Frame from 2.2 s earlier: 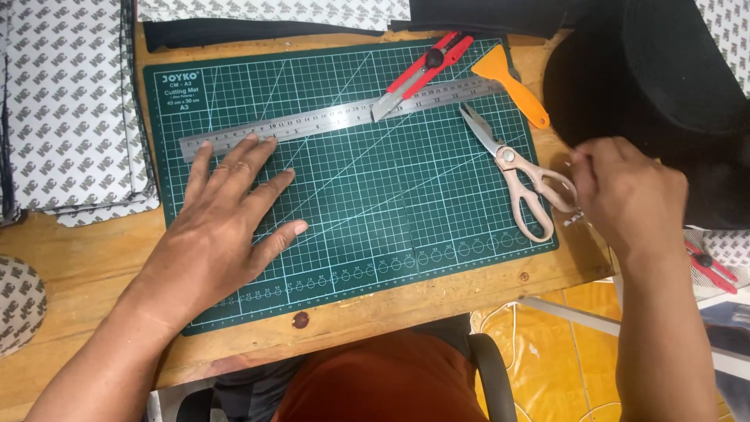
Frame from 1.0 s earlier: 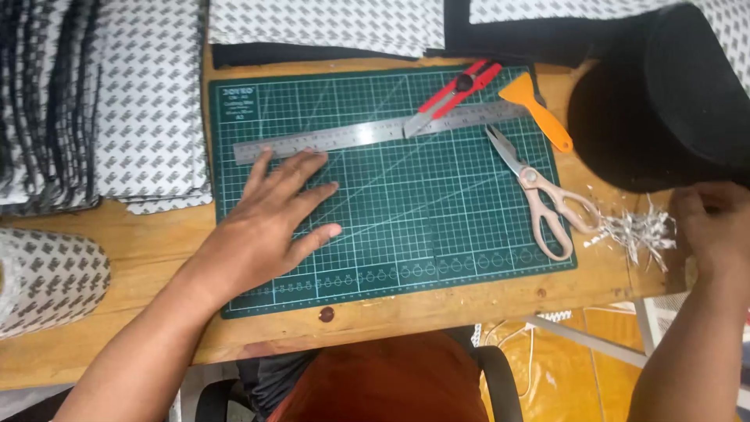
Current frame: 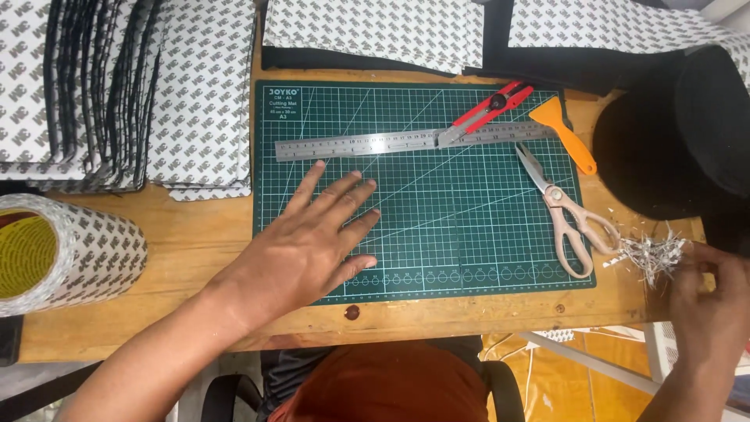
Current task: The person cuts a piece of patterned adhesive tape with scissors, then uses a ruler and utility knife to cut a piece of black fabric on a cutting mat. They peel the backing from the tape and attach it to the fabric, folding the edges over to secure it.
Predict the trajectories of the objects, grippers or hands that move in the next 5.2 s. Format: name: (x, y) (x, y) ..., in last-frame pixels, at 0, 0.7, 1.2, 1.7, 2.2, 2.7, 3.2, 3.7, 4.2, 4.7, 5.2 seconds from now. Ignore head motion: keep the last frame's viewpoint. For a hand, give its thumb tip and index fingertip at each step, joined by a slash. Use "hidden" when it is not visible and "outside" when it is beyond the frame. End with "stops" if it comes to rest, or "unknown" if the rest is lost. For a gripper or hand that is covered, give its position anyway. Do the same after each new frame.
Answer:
beige-handled scissors: (561, 209) (561, 209) (561, 209) (561, 209) (561, 209) (558, 201) (545, 160) (520, 144) (518, 195) stops
steel ruler: (412, 141) (412, 141) (412, 141) (412, 141) (412, 141) (417, 140) (417, 136) (400, 124) stops
red utility knife: (487, 111) (487, 111) (487, 111) (487, 111) (487, 111) (487, 111) (488, 108) (464, 92) (404, 126) stops
orange plastic scraper: (562, 132) (562, 132) (562, 132) (562, 132) (562, 132) (562, 132) (559, 127) (539, 105) (544, 133) stops
left hand: (375, 264)/(378, 213) (343, 222)/(345, 185) (348, 227)/(351, 192) (349, 234)/(350, 193) (349, 247)/(354, 201) (356, 225)/(348, 168) (373, 191)/(344, 146) (370, 168)/(335, 132) (371, 172)/(356, 136) (358, 171)/(346, 139) (321, 146)/(301, 108)
right hand: (697, 264)/(700, 249) (696, 275)/(682, 260) (715, 267)/(725, 256) (612, 219)/(604, 200) (695, 258)/(694, 244) (556, 232)/(562, 206) (552, 186)/(548, 164) (537, 162)/(532, 135) (476, 99)/(470, 92) (433, 131)/(432, 115) (422, 140)/(422, 125)

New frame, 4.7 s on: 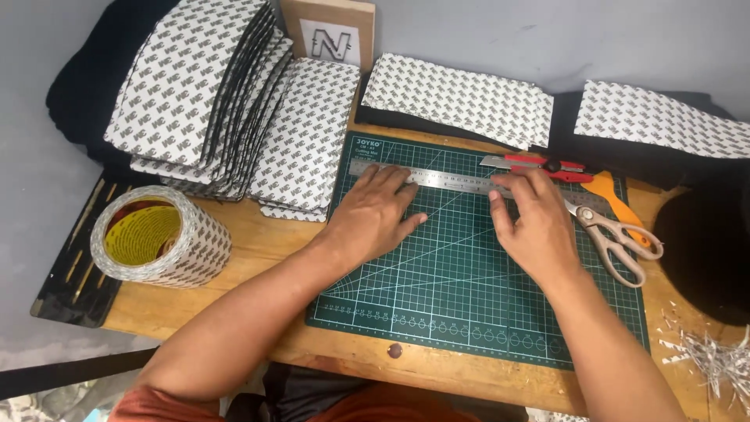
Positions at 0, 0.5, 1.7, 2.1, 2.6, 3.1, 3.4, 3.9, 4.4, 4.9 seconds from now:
patterned adhesive tape sheet: (458, 100) (458, 100) (458, 100) (458, 100) (458, 100) (452, 100) (450, 98) (476, 64) (442, 103) (454, 140)
left hand: (422, 218)/(414, 189) (394, 191)/(383, 158) (399, 202)/(396, 168) (415, 214)/(408, 183) (414, 218)/(406, 184) (417, 223)/(411, 189) (418, 221)/(414, 191) (416, 201)/(421, 171) (373, 132)/(330, 91) (372, 136)/(362, 117)
right hand: (494, 194)/(495, 181) (483, 201)/(484, 188) (493, 193)/(495, 184) (535, 153)/(543, 133) (507, 148)/(511, 125) (516, 145)/(508, 136) (532, 126)/(524, 118) (578, 108)/(575, 95) (566, 123)/(558, 114) (563, 187)/(572, 144)

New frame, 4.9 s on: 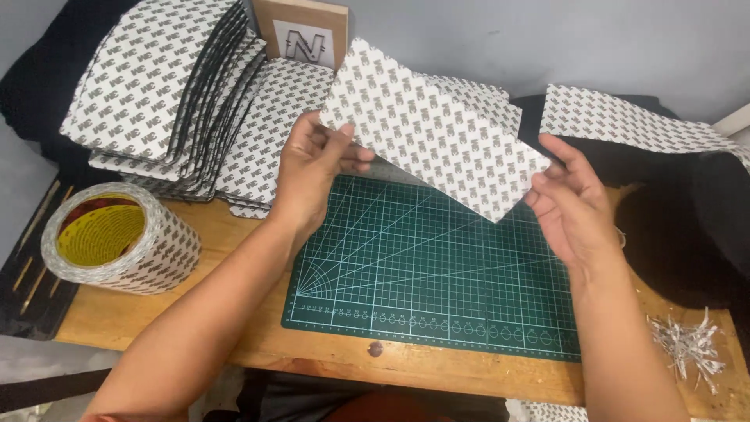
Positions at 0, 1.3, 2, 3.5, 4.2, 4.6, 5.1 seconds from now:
patterned adhesive tape sheet: (430, 131) (454, 142) (446, 236) (440, 241) stops
left hand: (349, 128)/(339, 111) (354, 150)/(356, 129) (388, 223)/(395, 214) (382, 200)/(385, 192) (390, 207)/(393, 196) (386, 207)/(388, 191) (397, 127)/(401, 107)
right hand: (535, 178)/(541, 137) (558, 173)/(571, 163) (531, 262)/(515, 246) (483, 149)/(483, 125) (484, 146)/(488, 124) (488, 143)/(487, 125) (492, 137)/(492, 121)

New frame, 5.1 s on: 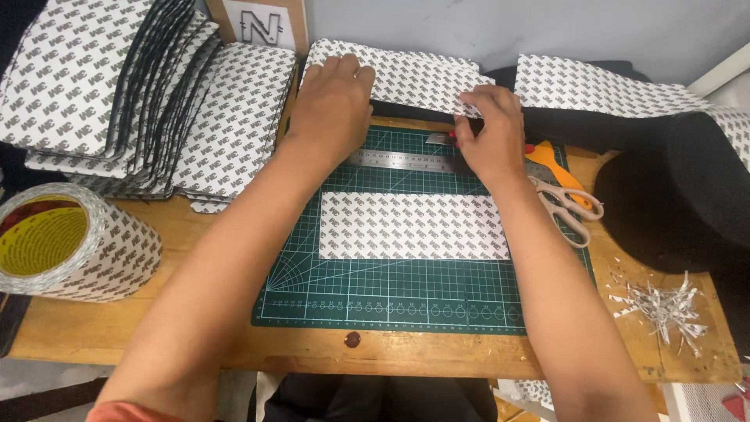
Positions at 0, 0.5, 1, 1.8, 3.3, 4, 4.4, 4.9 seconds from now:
black fabric rectangle: hidden hidden hidden (414, 97) (423, 93) (409, 83) (407, 77) (407, 86)
thin stack of patterned tape sheets: (401, 77) (401, 75) (399, 73) (405, 65) (402, 61) (401, 51) (401, 38) (402, 38)
left hand: (361, 109)/(364, 87) (376, 105)/(374, 86) (376, 97)/(375, 92) (376, 68)/(379, 74) (385, 78)/(381, 74) (376, 62)/(377, 65) (370, 53)/(371, 62) (368, 51)/(366, 60)
right hand: (461, 114)/(460, 96) (460, 111)/(458, 93) (457, 114)/(455, 98) (439, 124)/(442, 94) (467, 98)/(470, 84) (443, 80)/(452, 79) (438, 71)/(441, 72) (441, 71)/(430, 67)

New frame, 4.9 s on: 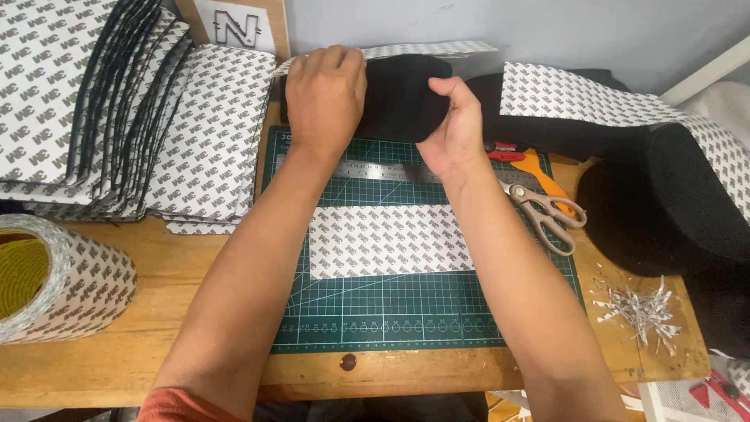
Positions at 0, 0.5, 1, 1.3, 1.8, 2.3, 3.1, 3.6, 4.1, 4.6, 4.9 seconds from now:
patterned adhesive tape sheet: (401, 239) (401, 239) (401, 239) (401, 239) (401, 239) (401, 239) (402, 224) (428, 187) (431, 202) (415, 214) (409, 231)
black fabric rectangle: (396, 98) (474, 114) (519, 126) (503, 160) (436, 182) (406, 284) (406, 282) (400, 278) (393, 271) (392, 286) (392, 286)
thin stack of patterned tape sheets: (393, 50) (385, 73) (377, 95) stops
left hand: (355, 61)/(353, 70) (364, 89)/(358, 89) (498, 178)/(484, 76) (485, 119)/(504, 70) (374, 163)/(379, 154) (327, 276)/(289, 297) (320, 282)/(283, 292) (327, 260)/(303, 281) (314, 242)/(293, 268) (300, 206)/(302, 203) (304, 217)/(308, 195)
right hand: (431, 84)/(420, 79) (543, 96)/(522, 81) (551, 125)/(545, 96) (597, 132)/(562, 101) (532, 202)/(521, 180) (491, 265)/(472, 259) (468, 239)/(474, 197) (504, 202)/(525, 181) (523, 206)/(533, 179) (525, 215)/(528, 185) (507, 227)/(506, 199)

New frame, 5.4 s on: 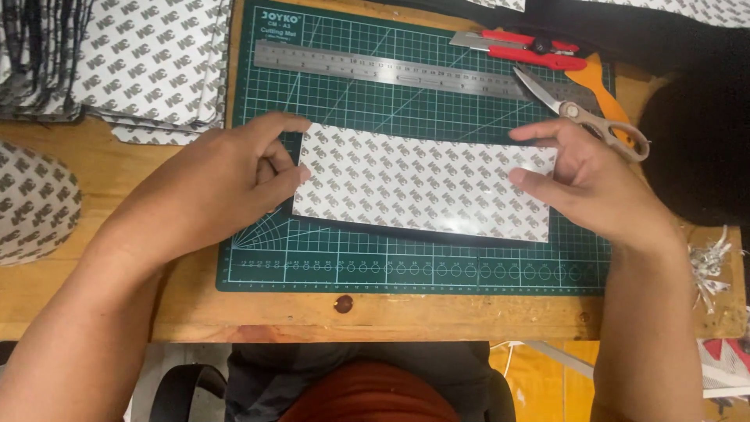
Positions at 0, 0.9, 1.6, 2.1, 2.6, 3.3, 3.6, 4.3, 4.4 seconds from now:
patterned adhesive tape sheet: (424, 182) (430, 174) (540, 93) (565, 54) (554, 67) (463, 141) (426, 162) (417, 172) (415, 177)
black fabric rectangle: (412, 234) (417, 229) (414, 198) (408, 196) (403, 206) (412, 208) (388, 215) (370, 225) (367, 226)
left hand: (302, 176)/(308, 123) (333, 235)/(336, 149) (344, 221)/(340, 166) (374, 276)/(393, 208) (404, 290)/(407, 198) (335, 169)/(333, 164) (290, 142)/(301, 144) (297, 129)/(306, 144) (296, 130)/(305, 149)
right hand: (515, 177)/(510, 143) (514, 175)/(511, 144) (643, 107)/(649, 79) (672, 113)/(690, 66) (670, 112)/(683, 70) (601, 161)/(596, 116) (547, 177)/(533, 144) (538, 175)/(524, 146) (536, 176)/(521, 147)

